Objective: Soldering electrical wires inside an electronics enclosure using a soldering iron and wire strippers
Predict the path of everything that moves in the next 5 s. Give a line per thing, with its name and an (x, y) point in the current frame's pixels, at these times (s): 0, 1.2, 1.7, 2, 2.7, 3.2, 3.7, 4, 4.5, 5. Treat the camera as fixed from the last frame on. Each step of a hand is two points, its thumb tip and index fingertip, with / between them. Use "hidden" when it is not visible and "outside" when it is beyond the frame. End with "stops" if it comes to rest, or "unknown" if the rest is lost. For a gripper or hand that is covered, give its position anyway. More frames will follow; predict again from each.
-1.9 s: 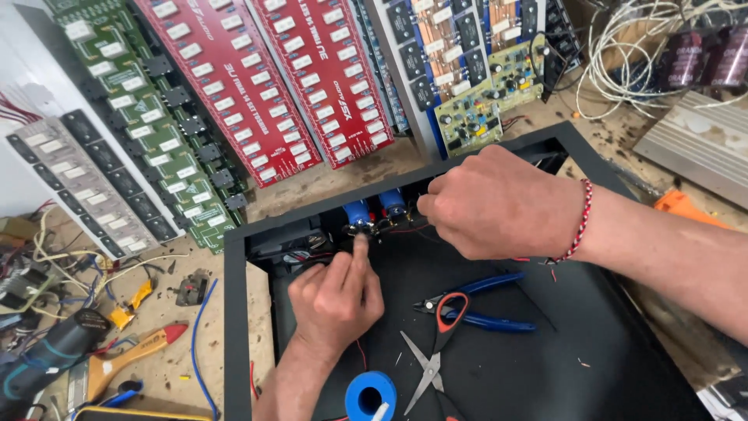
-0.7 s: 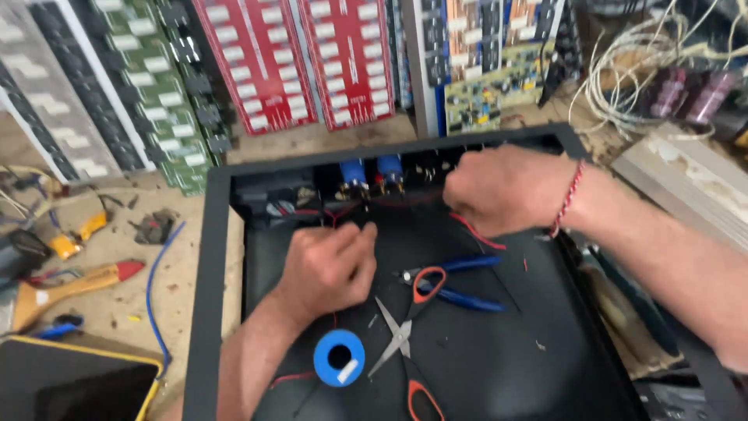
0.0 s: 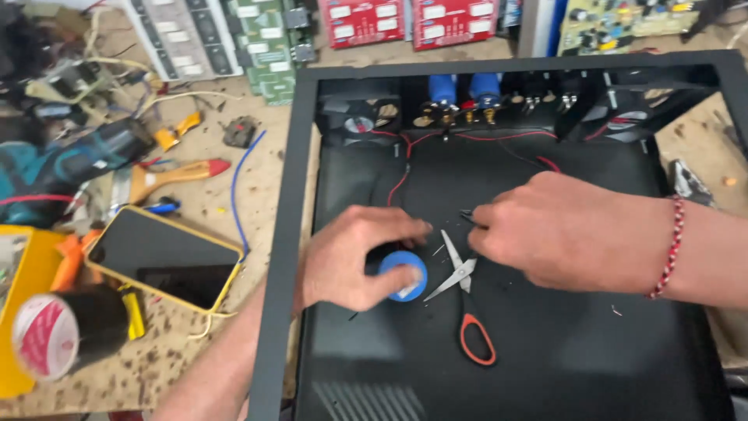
blue solder spool: (402, 276) (331, 222) (327, 231) stops
orange and black scissors: (464, 276) (464, 276) (464, 276) (464, 276) (464, 276) (464, 276) (463, 282) (444, 288) (440, 295) (553, 284)
short black wire: hidden hidden hidden hidden (454, 184) (436, 160) (426, 172) (424, 169) (422, 158) (427, 156)
red and black fan lead: (394, 191) (400, 243) (453, 247) (421, 243) stops
left hand: (415, 272)/(430, 236) (343, 212)/(328, 186) (395, 240)/(369, 177) (469, 259)/(479, 207) (440, 195)/(459, 184) (429, 172)/(443, 156) (424, 168)/(427, 160) (420, 167)/(425, 151) (420, 165)/(426, 152) (422, 163)/(433, 157)
right hand: (531, 248)/(514, 249) (413, 188)/(397, 191) (432, 179)/(417, 165) (563, 224)/(529, 227) (551, 218)/(541, 218) (470, 273)/(491, 258) (475, 336)/(484, 253) (463, 339)/(466, 274) (465, 309)/(456, 284) (590, 322)/(541, 243)

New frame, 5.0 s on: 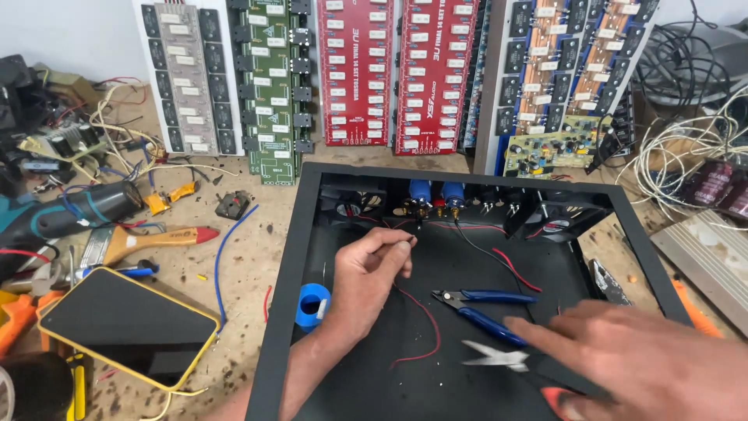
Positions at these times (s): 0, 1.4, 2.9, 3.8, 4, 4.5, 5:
orange and black scissors: (515, 360) (445, 283) (452, 283) (487, 257) (489, 298) (484, 399) (484, 399)
short black wire: (410, 241) (427, 275) (433, 277) (432, 272) (423, 265) (439, 284) (444, 290)
left hand: (405, 246)/(415, 242) (423, 278)/(432, 285) (429, 276)/(440, 297) (429, 273)/(435, 299) (420, 267)/(433, 284) (435, 282)/(435, 301) (439, 290)/(437, 306)
right hand: (549, 396)/(503, 322) (456, 323)/(467, 266) (469, 319)/(476, 254) (467, 302)/(516, 299) (495, 345)/(502, 289) (491, 313)/(469, 312) (455, 300)/(479, 308)

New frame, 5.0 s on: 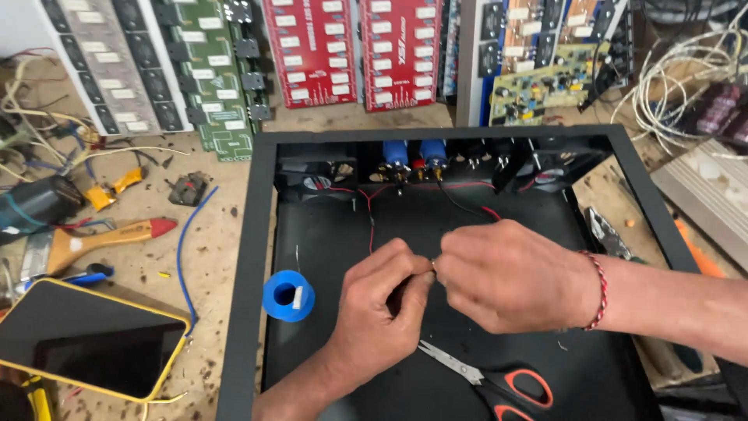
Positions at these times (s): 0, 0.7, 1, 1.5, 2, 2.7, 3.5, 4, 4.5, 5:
orange and black scissors: (479, 377) (479, 377) (479, 377) (479, 377) (479, 377) (475, 372) (498, 226) (449, 256) (449, 259) (458, 262)
short black wire: (431, 268) (432, 270) (449, 295) (444, 251) (406, 244) (386, 231) (415, 239) (417, 243) (422, 248) (424, 252)
left hand: (425, 268)/(425, 287) (421, 272)/(430, 276) (434, 304)/(444, 294) (433, 280)/(425, 222) (411, 253)/(431, 235) (387, 229)/(398, 231) (413, 248)/(418, 240) (415, 253)/(423, 245) (422, 254)/(431, 250) (421, 255)/(431, 253)
right hand: (444, 276)/(471, 283) (468, 283)/(450, 260) (460, 299)/(489, 312) (473, 253)/(481, 269) (462, 304)/(470, 294) (510, 380)/(517, 377) (504, 306)/(497, 220) (460, 310)/(472, 228) (469, 301)/(476, 244) (478, 292)/(480, 246)

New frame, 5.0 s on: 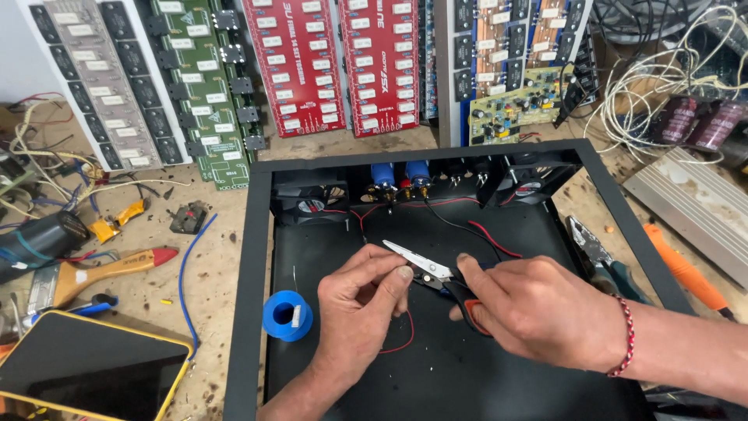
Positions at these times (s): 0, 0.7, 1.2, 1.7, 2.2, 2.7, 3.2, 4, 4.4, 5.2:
orange and black scissors: (444, 276) (440, 280) (445, 285) (444, 278) (445, 281) (446, 286) (442, 296) (471, 371) stops
short black wire: (410, 268) (416, 276) (415, 275) (422, 270) (416, 274) (416, 283) (406, 281) (425, 283) (380, 253) (422, 277)
left hand: (408, 271)/(417, 269) (409, 278)/(432, 294) (411, 276)/(424, 302) (418, 281)/(430, 293) (416, 281)/(426, 302) (416, 284)/(421, 303) (403, 284)/(406, 282) (421, 289)/(432, 291) (363, 257)/(360, 290) (419, 279)/(425, 288)
right hand: (465, 304)/(463, 260) (463, 318)/(462, 252) (468, 321)/(468, 270) (470, 319)/(467, 249) (469, 317)/(466, 258) (472, 325)/(466, 260) (465, 333)/(456, 282) (452, 314)/(441, 275) (494, 269)/(527, 280) (445, 277)/(436, 271)

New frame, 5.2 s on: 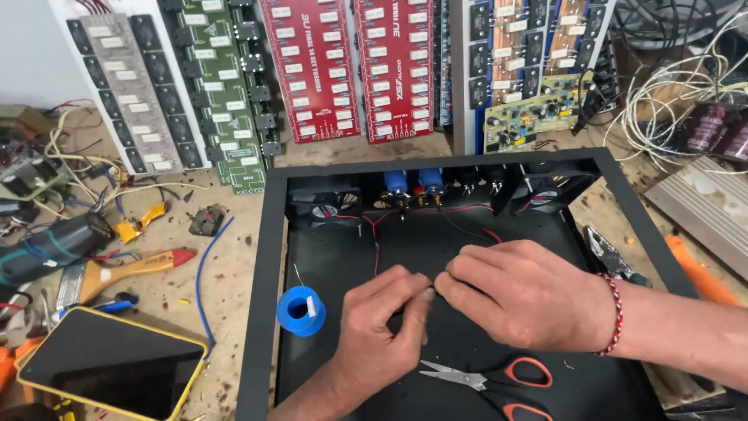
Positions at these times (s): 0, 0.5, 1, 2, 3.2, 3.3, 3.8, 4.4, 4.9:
blue solder spool: (300, 311) (300, 311) (300, 311) (297, 308) (410, 342) (443, 345) (463, 341) (487, 406) (385, 394)
orange soldering iron: (693, 264) (693, 264) (693, 264) hidden hidden (733, 259) (511, 267) (553, 226) (532, 218)
short black wire: (431, 287) (447, 286) (438, 332) stops
left hand: (429, 288)/(435, 297) (436, 293)/(441, 289) (422, 313)/(431, 309) (379, 331)/(389, 299) (427, 355)/(432, 298) (468, 364)/(466, 300) (511, 375)/(487, 291) (499, 399)/(523, 351) (455, 325)/(462, 328)
right hand: (456, 286)/(446, 280) (464, 289)/(468, 299) (477, 316)/(482, 322) unknown

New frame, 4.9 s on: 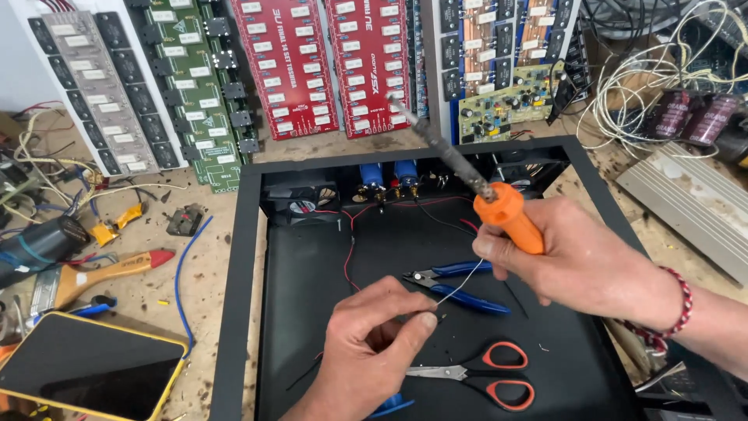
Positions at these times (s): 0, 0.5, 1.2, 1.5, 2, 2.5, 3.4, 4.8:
orange soldering iron: (498, 205) (544, 233) (534, 220) (570, 266) (603, 334) (589, 337) stops
left hand: (430, 314)/(437, 317) (365, 258)/(371, 278) (361, 245)/(367, 258) (366, 289)/(357, 305) (370, 314)/(354, 327) (371, 317)/(353, 330) (373, 317)/(354, 328) (377, 321)/(359, 330)
right hand: (476, 242)/(504, 275) (560, 256)/(552, 215) (548, 240)/(549, 208) (584, 280)/(573, 243) (628, 340)/(606, 311) (613, 346)/(591, 318) (615, 358)/(593, 313) (604, 356)/(587, 312)

